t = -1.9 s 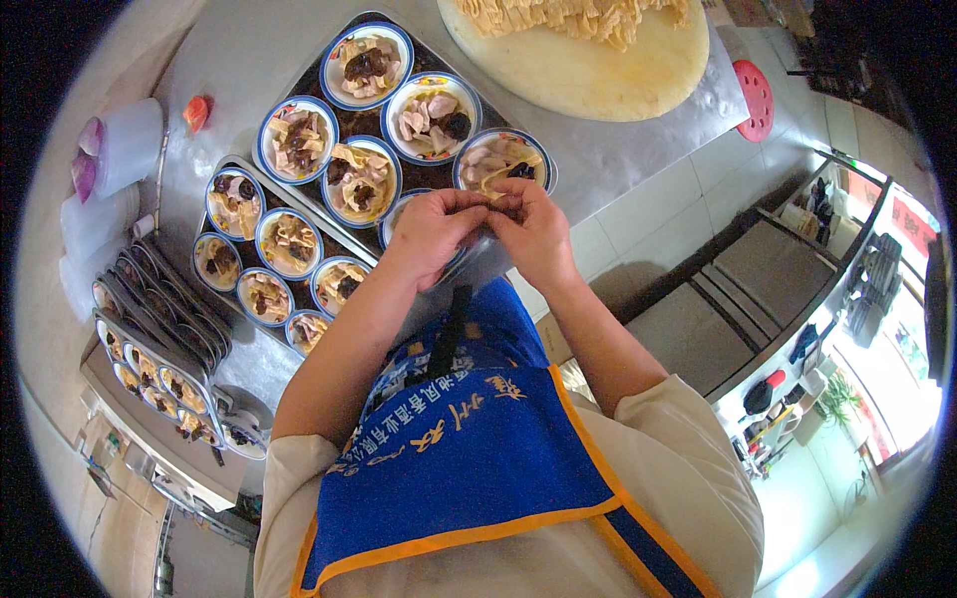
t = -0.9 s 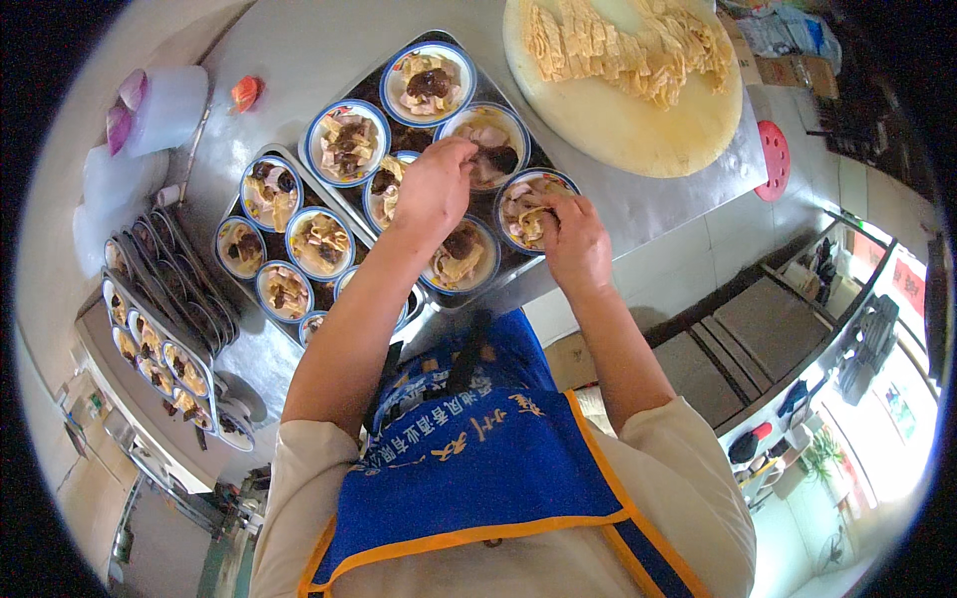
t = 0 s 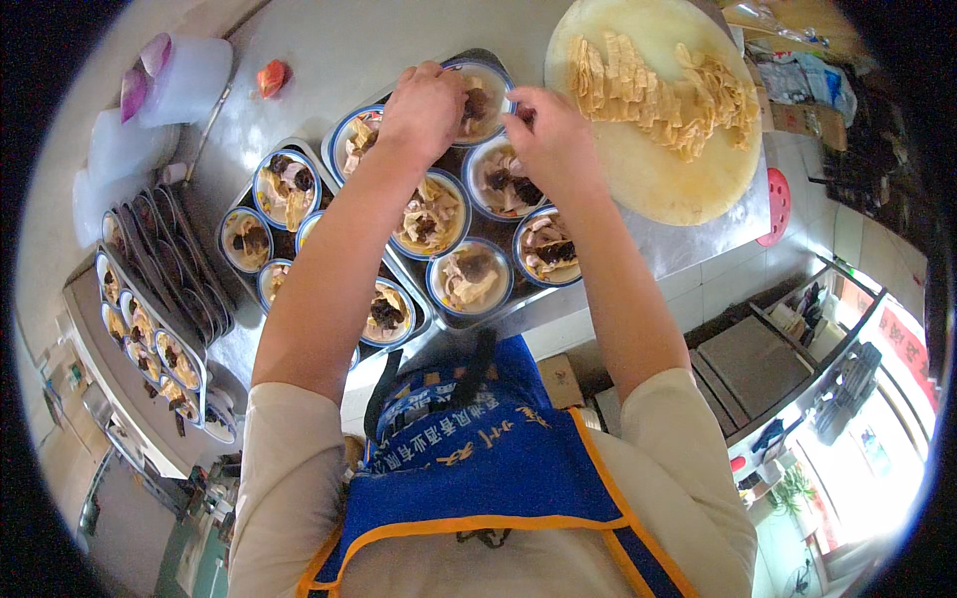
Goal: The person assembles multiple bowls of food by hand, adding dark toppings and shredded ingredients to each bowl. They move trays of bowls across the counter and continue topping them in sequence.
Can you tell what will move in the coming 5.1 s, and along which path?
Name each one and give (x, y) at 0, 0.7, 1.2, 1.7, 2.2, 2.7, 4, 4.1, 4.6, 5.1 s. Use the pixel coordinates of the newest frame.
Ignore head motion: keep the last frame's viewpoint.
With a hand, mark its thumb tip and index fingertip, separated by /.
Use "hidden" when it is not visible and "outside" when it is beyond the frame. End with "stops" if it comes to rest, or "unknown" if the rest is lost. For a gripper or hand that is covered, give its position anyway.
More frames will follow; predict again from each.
metal tray of six topped bowls: (461, 191) (461, 191) (461, 191) (461, 191) (461, 191) (461, 191) (461, 191) (461, 191) (331, 181) (264, 205)
metal tray of six topped bowls: (147, 332) (147, 332) (147, 332) (147, 332) (147, 332) (152, 338) (168, 331) (175, 329) stops
left hand: (457, 95)/(454, 85) (453, 100)/(452, 84) (458, 170)/(451, 162) (318, 366)/(308, 359) (219, 420)/(222, 409) (177, 375)/(188, 361) (198, 377)/(210, 370) (201, 374)/(214, 369) (189, 369)/(199, 367) (192, 367)/(204, 366)
right hand: (507, 119)/(516, 100) (484, 99)/(490, 85) (504, 140)/(506, 128) (426, 267)/(425, 254) (293, 316)/(288, 303) (190, 255)/(205, 240) (289, 368)/(288, 362) (365, 365)/(386, 360) (363, 318)/(365, 314) (327, 387)/(325, 378)

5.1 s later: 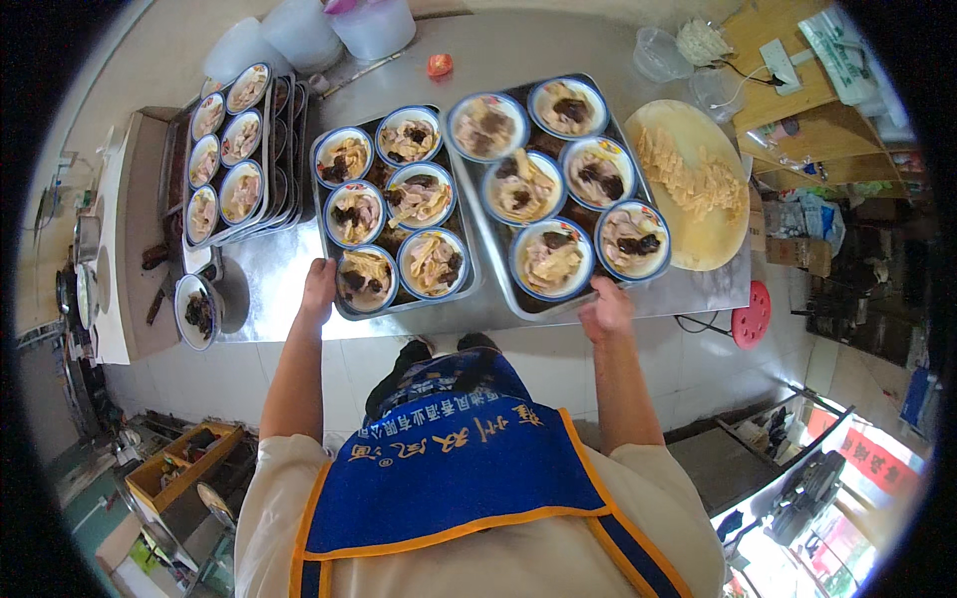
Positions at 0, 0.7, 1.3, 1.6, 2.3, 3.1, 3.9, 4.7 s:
metal tray of six topped bowls: (559, 188) (394, 199) (388, 212) (388, 212) (388, 212) (388, 212) (411, 250) (608, 264)
metal tray of six topped bowls: (389, 209) hidden hidden hidden hidden hidden hidden (412, 253)
tofu skin strip: hidden hidden hidden hidden (684, 160) (445, 224) (468, 241) (468, 241)
left hand: (332, 258)/(338, 267) (322, 266)/(343, 268) (322, 278)/(324, 273) (317, 280)/(323, 279) (315, 279)/(319, 280) (341, 319)/(342, 315) (352, 301)/(354, 299) (539, 309)/(533, 302)
right hand: (589, 282)/(586, 278) (432, 276)/(432, 268) (541, 276)/(537, 275) (687, 186)/(688, 188) (681, 140)/(682, 140) (456, 218)/(455, 202) (486, 230)/(481, 228) (685, 281)/(681, 265)

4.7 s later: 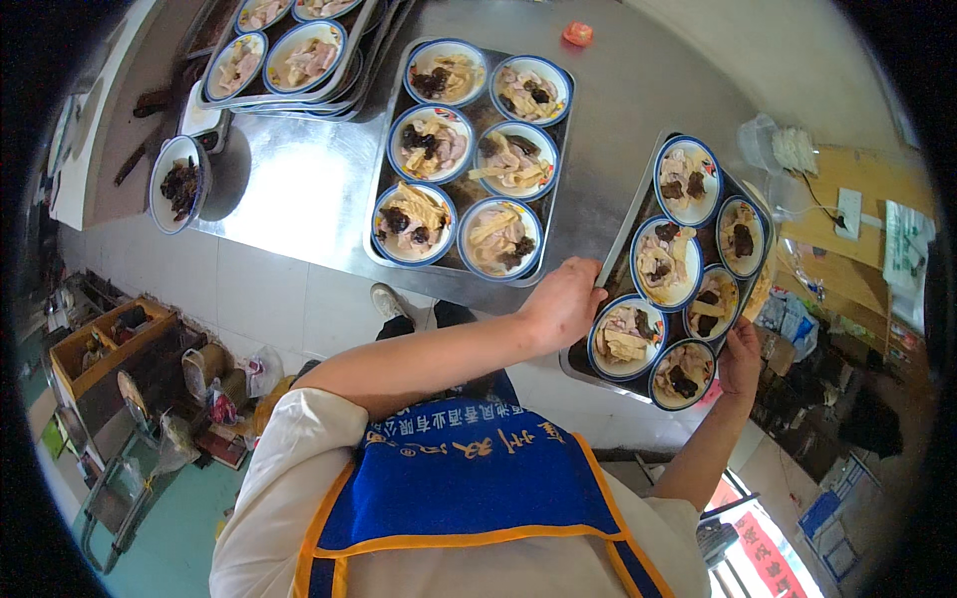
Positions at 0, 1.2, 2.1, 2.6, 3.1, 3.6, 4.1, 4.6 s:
metal tray of six topped bowls: (685, 278) (492, 156) (666, 273) (532, 173) (501, 157) stops
metal tray of six topped bowls: (473, 157) (482, 166) (653, 277) (520, 183) (505, 178) (491, 173) stops
stainless steel fridge door: hidden hidden hidden hidden hidden (281, 259) (274, 258) (249, 186)
left hand: (598, 292)/(593, 281) (383, 169)/(379, 171) (602, 294)/(580, 267) (441, 203)/(414, 193) (329, 194)/(328, 194) (303, 349)/(314, 352) (336, 429)/(335, 428) (305, 386)/(302, 379)
right hand: (730, 330)/(729, 312) (581, 170)/(573, 164) (722, 317)/(708, 301) (617, 201)/(617, 195) (593, 219)/(584, 208) (418, 318)/(411, 301) (367, 238)/(376, 222) (347, 411)/(339, 400)

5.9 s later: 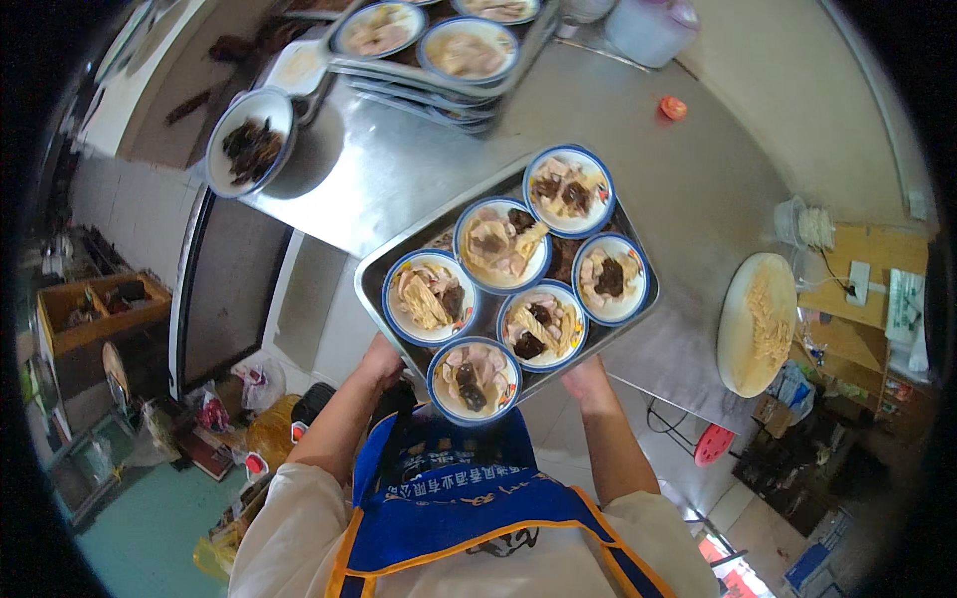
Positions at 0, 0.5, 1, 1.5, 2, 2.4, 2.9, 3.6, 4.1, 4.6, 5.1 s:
metal tray of six topped bowls: (516, 284) (510, 289) (475, 292) (459, 334) (498, 284) (494, 238) hidden hidden hidden hidden hidden
metal tray of six topped bowls: hidden (502, 284) (465, 293) (452, 329) (480, 284) (493, 243) hidden hidden hidden hidden hidden
metal tray of six topped bowls: hidden hidden (460, 294) (459, 318) (478, 279) (502, 243) hidden hidden hidden hidden hidden
metal tray of six meat bowls: (441, 22) (441, 22) (441, 22) (441, 22) (441, 22) (441, 22) (441, 22) (441, 22) (441, 22) (441, 22) (567, 89)
stainless steel fridge door: (232, 292) (232, 292) (232, 292) (232, 292) (232, 292) (232, 292) (272, 339) (323, 336) (448, 307) hidden hidden
left hand: (417, 324)/(426, 321) (416, 346)/(409, 324) (403, 379)/(394, 370) (425, 367)/(419, 358) (460, 302)/(451, 297) (519, 265)/(508, 256) (242, 414)/(217, 395) (283, 415)/(265, 397) (460, 368)/(460, 342) (504, 147)/(481, 132) (524, 58)/(500, 69)
right hand: (560, 326)/(549, 310) (554, 350)/(543, 333) (532, 338)/(518, 329) (546, 310)/(527, 316) (556, 307)/(537, 305) (535, 292)/(524, 290) (567, 222)/(561, 217) (511, 333)/(512, 323) (591, 361)/(589, 353) (676, 271)/(671, 261) (650, 135)/(639, 145)

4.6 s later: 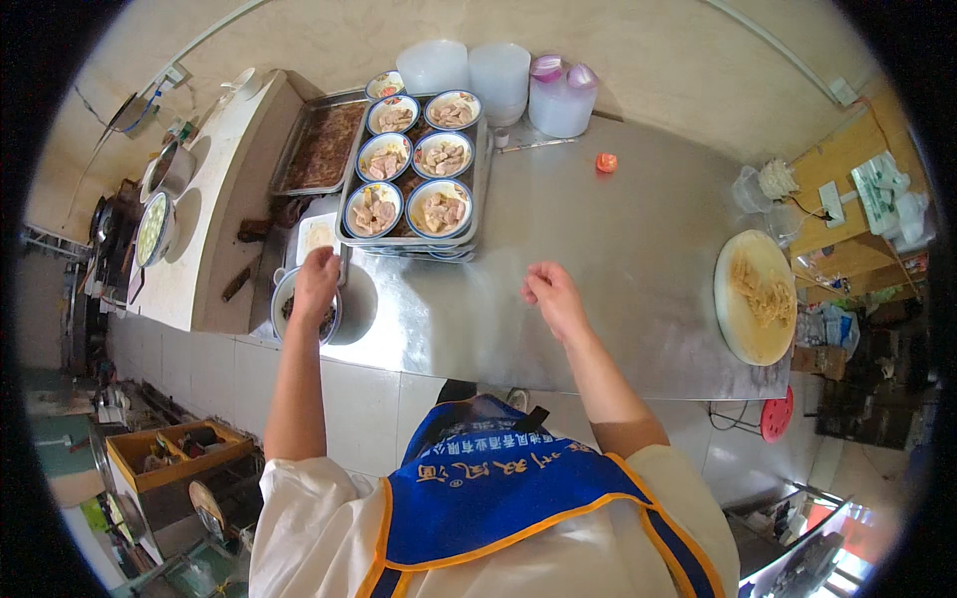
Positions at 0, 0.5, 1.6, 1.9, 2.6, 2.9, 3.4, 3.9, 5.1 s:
metal tray of six meat bowls: (413, 161) (413, 170) (606, 270) (618, 273) (625, 292) stops
metal tray of six meat bowls: hidden hidden (391, 172) (391, 172) (518, 248) (519, 264) stops
metal tray of six meat bowls: hidden hidden hidden hidden (369, 188) (369, 188) (369, 195) (346, 201) (431, 241)
left hand: (336, 255)/(331, 250) (351, 184)/(354, 195) (556, 278)/(542, 275) (570, 280)/(557, 269) (470, 257)/(458, 264) (439, 266)/(430, 249) (325, 238)/(317, 238) (299, 230)/(307, 247) (388, 255)/(380, 242)
right hand: (529, 277)/(527, 271) (469, 178)/(485, 188) (655, 302)/(661, 300) (671, 307)/(675, 305) (575, 281)/(579, 275) (535, 256)/(545, 246) (423, 189)/(432, 197) (395, 215)/(398, 216) (578, 312)/(590, 302)

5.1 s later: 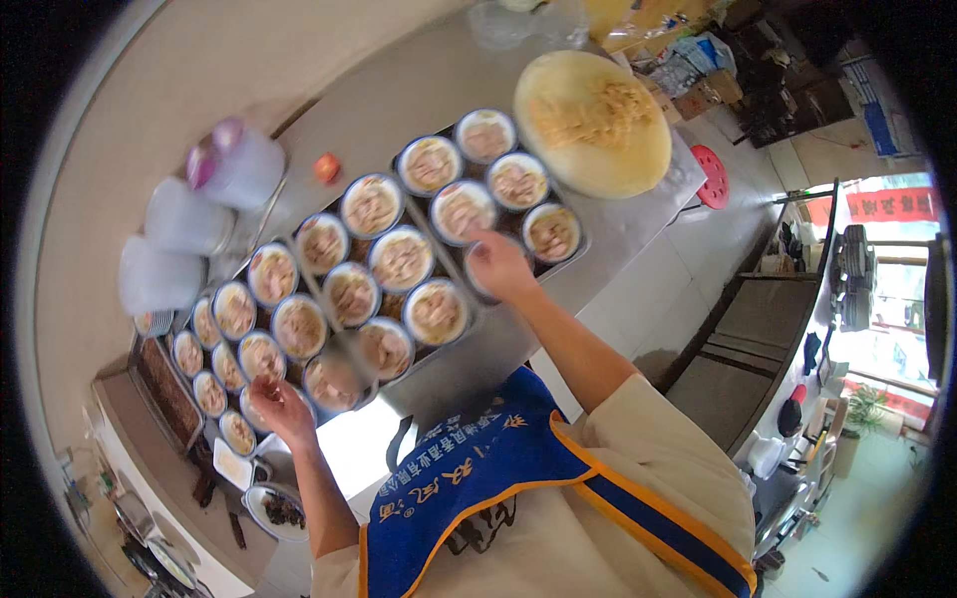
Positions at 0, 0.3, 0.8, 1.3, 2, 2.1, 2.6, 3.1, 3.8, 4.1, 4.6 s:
bunch of tofu skin strips: (568, 126) (568, 126) (564, 134) (602, 143) (543, 139) (517, 138) (460, 161) (441, 169) (477, 205) (494, 209) (493, 222)
tofu skin strip: hidden hidden hidden hidden hidden hidden hidden hidden (507, 196) (513, 217) (518, 200)
left hand: (278, 383)/(264, 380) (484, 207)/(464, 195) (557, 115)/(536, 126) (613, 127)/(607, 131) (543, 128)/(540, 129) (526, 136)/(517, 139) (467, 154)/(464, 150) (446, 167)/(446, 164) (479, 201)/(478, 195) (500, 207)/(497, 201) (499, 223)/(496, 215)
right hand: (467, 258)/(469, 238) (621, 172)/(621, 164) (580, 138)/(584, 133) (607, 144)/(600, 126) (559, 127)/(546, 129) (526, 140)/(520, 132) (497, 148)/(492, 148) (508, 148)/(502, 142) (526, 180)/(526, 179) (517, 226)/(510, 212) (522, 212)/(523, 191)

